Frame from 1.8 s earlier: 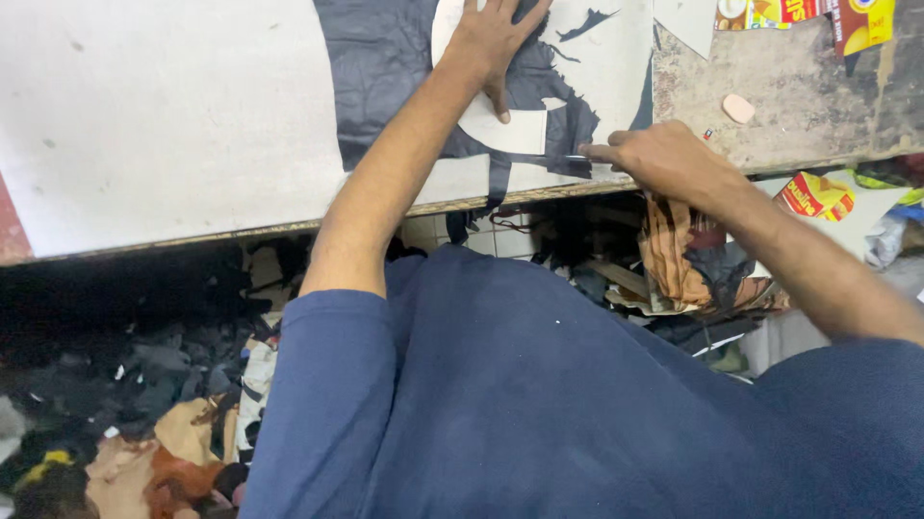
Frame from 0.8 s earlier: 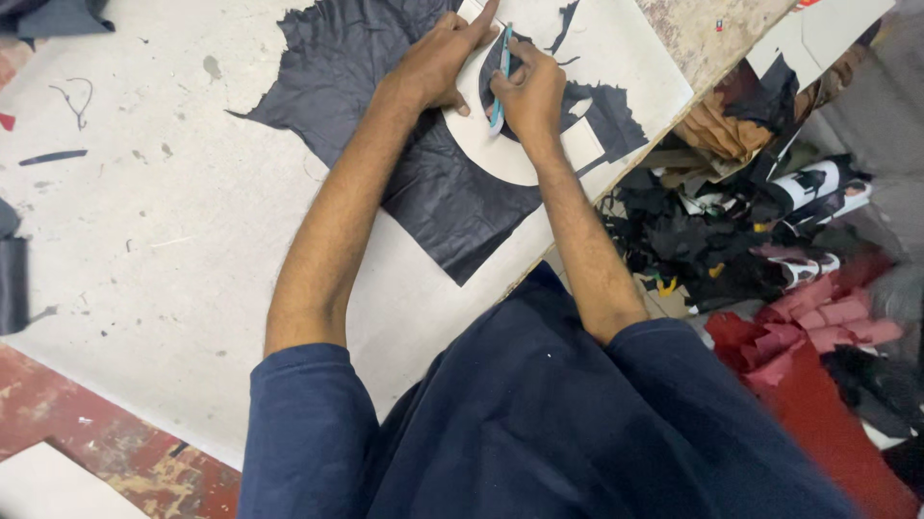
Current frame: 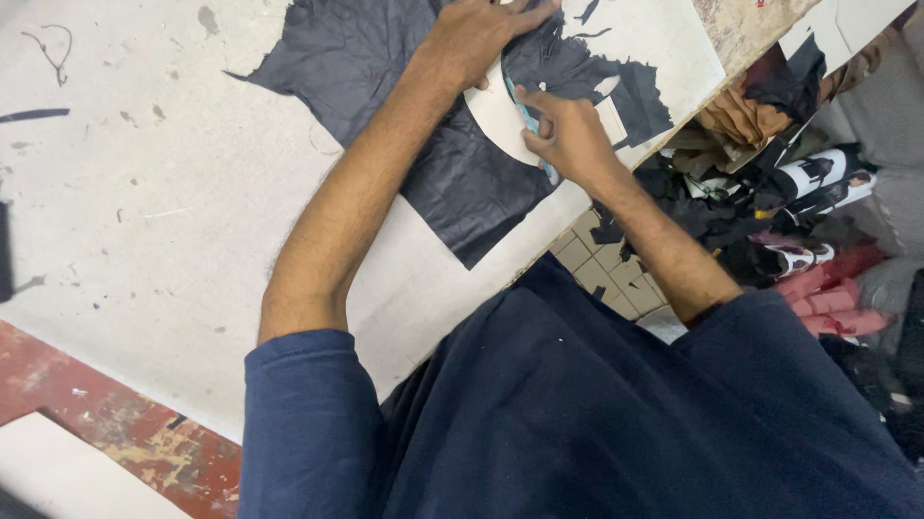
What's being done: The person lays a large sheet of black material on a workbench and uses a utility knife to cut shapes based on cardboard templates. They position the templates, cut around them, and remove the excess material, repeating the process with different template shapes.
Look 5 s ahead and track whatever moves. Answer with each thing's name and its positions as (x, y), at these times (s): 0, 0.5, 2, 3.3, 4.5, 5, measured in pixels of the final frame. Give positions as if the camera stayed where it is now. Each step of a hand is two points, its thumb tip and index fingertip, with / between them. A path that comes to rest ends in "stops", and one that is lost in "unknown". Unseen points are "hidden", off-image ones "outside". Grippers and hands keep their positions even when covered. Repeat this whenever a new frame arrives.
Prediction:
teal utility knife: (531, 127) (588, 122) (593, 52) (668, 39) stops
curved C-shaped cardboard template: (487, 112) (481, 113) (442, 101) (337, 157) (228, 451) (206, 400)
curved black leather piece: hidden hidden hidden (479, 99) outside hidden
ragged black leather offcut: hidden (554, 64) (532, 61) hidden hidden hidden
left hand: (483, 79)/(545, 6) (520, 30)/outside (551, 131)/(490, 27) (329, 166)/(294, 175) (224, 463)/(194, 477) (210, 417)/(159, 428)
right hand: (527, 135)/(522, 91) (585, 132)/(551, 112) (592, 69)/(596, 44) (563, 124)/(564, 99) outside (133, 100)/(35, 39)

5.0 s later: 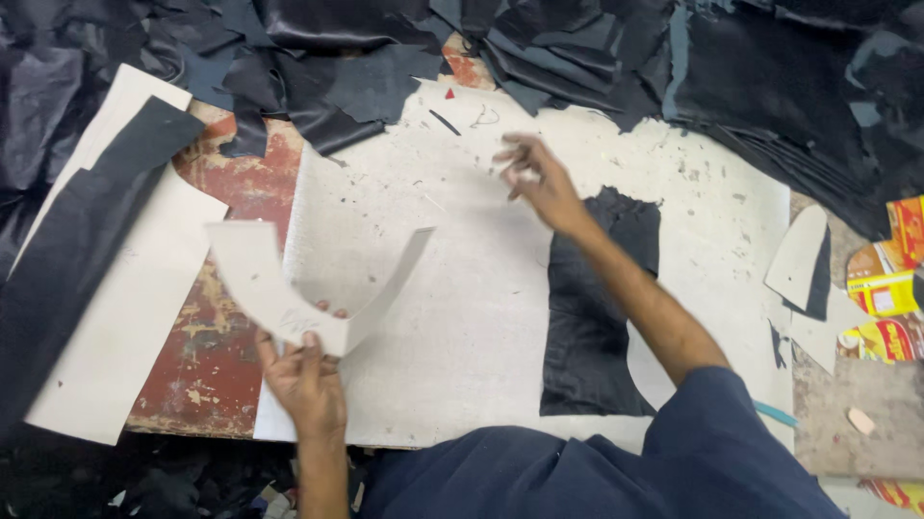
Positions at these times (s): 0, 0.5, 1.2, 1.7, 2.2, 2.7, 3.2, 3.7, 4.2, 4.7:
curved C-shaped cardboard template: (303, 323) (668, 414) outside (857, 506) stops
chevron cardboard template with yellow printed back: (819, 332) (819, 332) (819, 332) (819, 332) (819, 332) (825, 311) (819, 331) (647, 345) (571, 358) (573, 361)
left hand: (317, 333)/(276, 305) (572, 393)/(584, 363) (609, 383)/(589, 329) (581, 332)/(547, 296) (650, 430)/(634, 371) (554, 359)/(549, 319) (548, 403)/(540, 376) (537, 417)/(536, 400) (555, 415)/(540, 377) (556, 417)/(540, 381)
right hand: (507, 179)/(510, 134) (760, 510)/(765, 506) outside (764, 496)/(791, 490) (771, 292)/(818, 286) (782, 314)/(831, 311) (790, 340)/(812, 338) (677, 386)/(713, 352) (589, 401)/(597, 368) (618, 409)/(616, 394)

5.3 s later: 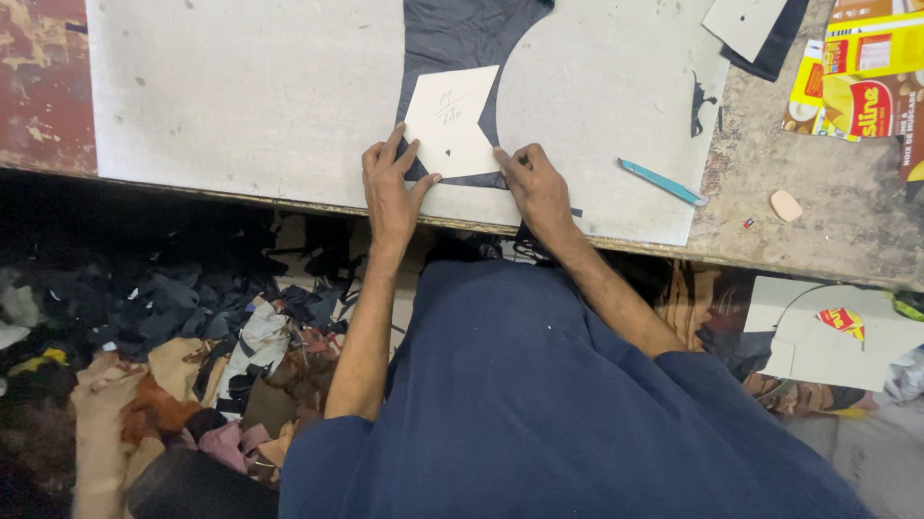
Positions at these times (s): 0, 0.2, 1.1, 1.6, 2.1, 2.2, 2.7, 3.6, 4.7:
teal utility knife: (661, 182) (661, 182) (661, 182) (661, 182) (631, 152) (583, 154) (495, 171) (575, 179) (495, 157)
chevron cardboard template with yellow printed back: (452, 123) (450, 121) (462, 125) (462, 127) (467, 133) (468, 132) (477, 133) (469, 133) (476, 140)
left hand: (437, 183)/(414, 144) (436, 183)/(415, 141) (439, 157)/(482, 95) (443, 158)/(479, 86) (452, 158)/(487, 90) (455, 159)/(489, 90) (469, 159)/(502, 96) (466, 165)/(497, 94) (477, 174)/(520, 86)
right hand: (505, 175)/(496, 152) (504, 172)/(494, 149) (499, 171)/(493, 154) (604, 169)/(606, 148) (623, 157)/(626, 147) (581, 165)/(581, 152) (470, 188)/(456, 178) (582, 198)/(581, 192) (493, 163)/(502, 148)

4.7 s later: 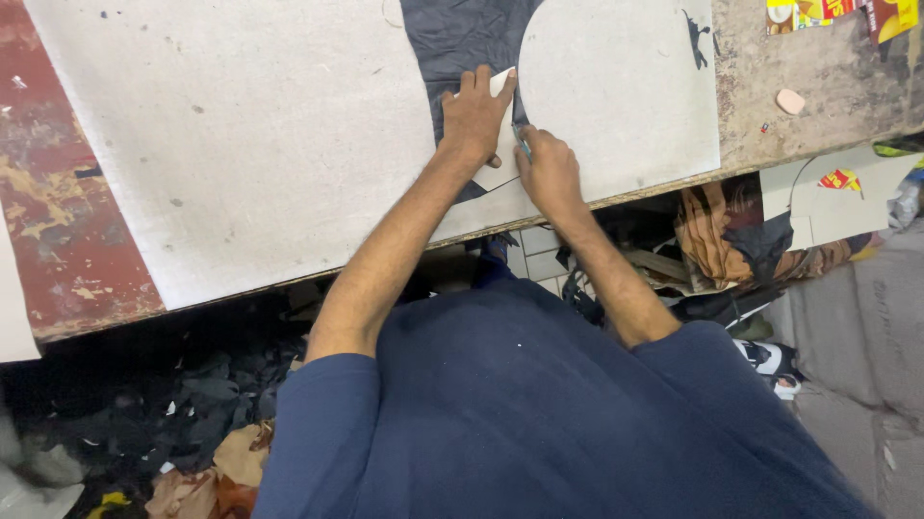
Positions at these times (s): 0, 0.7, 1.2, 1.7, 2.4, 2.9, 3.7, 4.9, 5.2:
teal utility knife: (525, 147) (596, 183) (493, 90) (519, 67) (581, 145) (598, 193) (453, 172) (432, 125) (453, 210)
chevron cardboard template with yellow printed back: (494, 137) (492, 128) (464, 127) (465, 135) (477, 130) (486, 130) (498, 127) (510, 136) (495, 140)
left hand: (495, 167)/(511, 72) (483, 149)/(502, 68) (487, 134)/(482, 97) (472, 139)/(474, 102) (459, 139)/(476, 96) (469, 131)/(484, 98) (464, 118)/(498, 95) (482, 94)/(497, 97) (499, 88)/(502, 90)
right hand: (517, 152)/(520, 136) (586, 185)/(578, 165) (460, 80)/(451, 69) (470, 81)/(460, 78) (538, 153)/(538, 142) (587, 196)/(585, 182) (472, 175)/(469, 164) (456, 137)/(458, 127) (465, 214)/(467, 194)

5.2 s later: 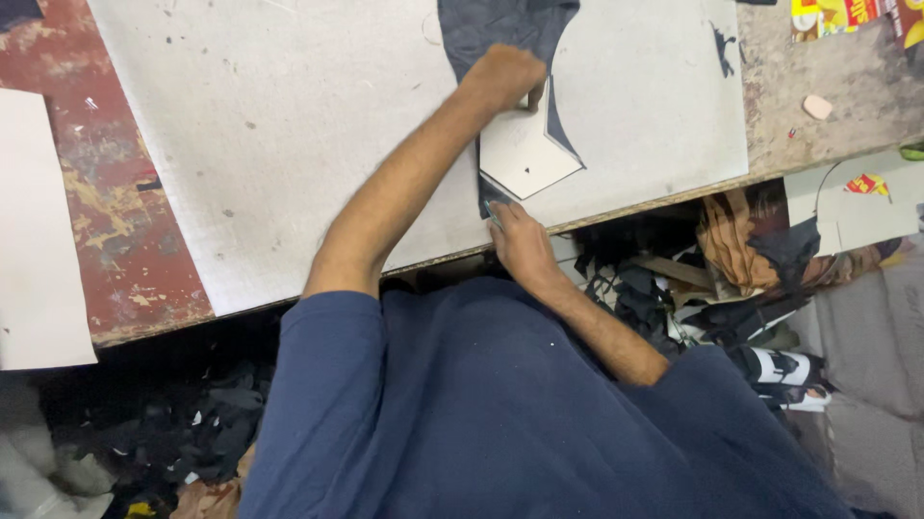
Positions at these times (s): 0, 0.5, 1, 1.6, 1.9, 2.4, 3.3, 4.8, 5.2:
teal utility knife: (495, 218) (561, 170) (523, 155) (521, 76) (586, 33) (622, 14) outside (546, 124) (541, 125)
chevron cardboard template with yellow printed back: (523, 151) (521, 145) (506, 17) (430, 59) (346, 109) outside (505, 46) (506, 33) (507, 35)
black leather sheet: (501, 32) (501, 32) (501, 32) outside outside outside outside outside outside
chevron-shaped black leather piece: hidden hidden (509, 141) (611, 137) stops
left hand: (526, 101)/(529, 103) (520, 141)/(500, 91) (474, 49)/(494, 45) (433, 106)/(443, 93) (363, 157)/(367, 132) (504, 38)/(504, 12) (488, 140)/(464, 129) (493, 100)/(493, 53) (492, 103)/(501, 56)
right hand: (495, 223)/(497, 204) (554, 180)/(563, 159) (528, 167)/(538, 154) (555, 69)/(513, 38) (597, 42)/(590, 1) (584, 19)/(567, 10) outside (542, 127)/(538, 80) (540, 131)/(534, 83)

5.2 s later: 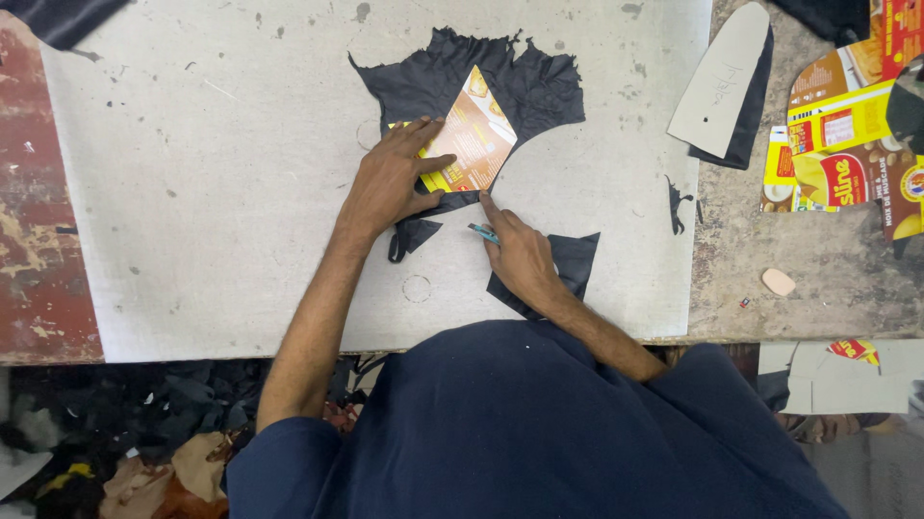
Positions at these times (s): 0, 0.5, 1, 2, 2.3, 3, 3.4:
teal utility knife: (487, 234) (532, 178) (494, 78) (465, 111) (412, 109) (474, 103) (499, 60)
left hand: (439, 204)/(453, 163) (448, 195)/(463, 158) (466, 149)/(489, 112) (461, 161)/(455, 130) (477, 175)/(448, 137) (480, 183)/(448, 136) (468, 167)/(462, 116)
right hand: (486, 238)/(486, 192) (536, 191)/(530, 162) (492, 82)/(488, 57) (473, 115)/(459, 98) (416, 110)/(407, 102) (478, 109)/(467, 102) (492, 95)/(482, 92)

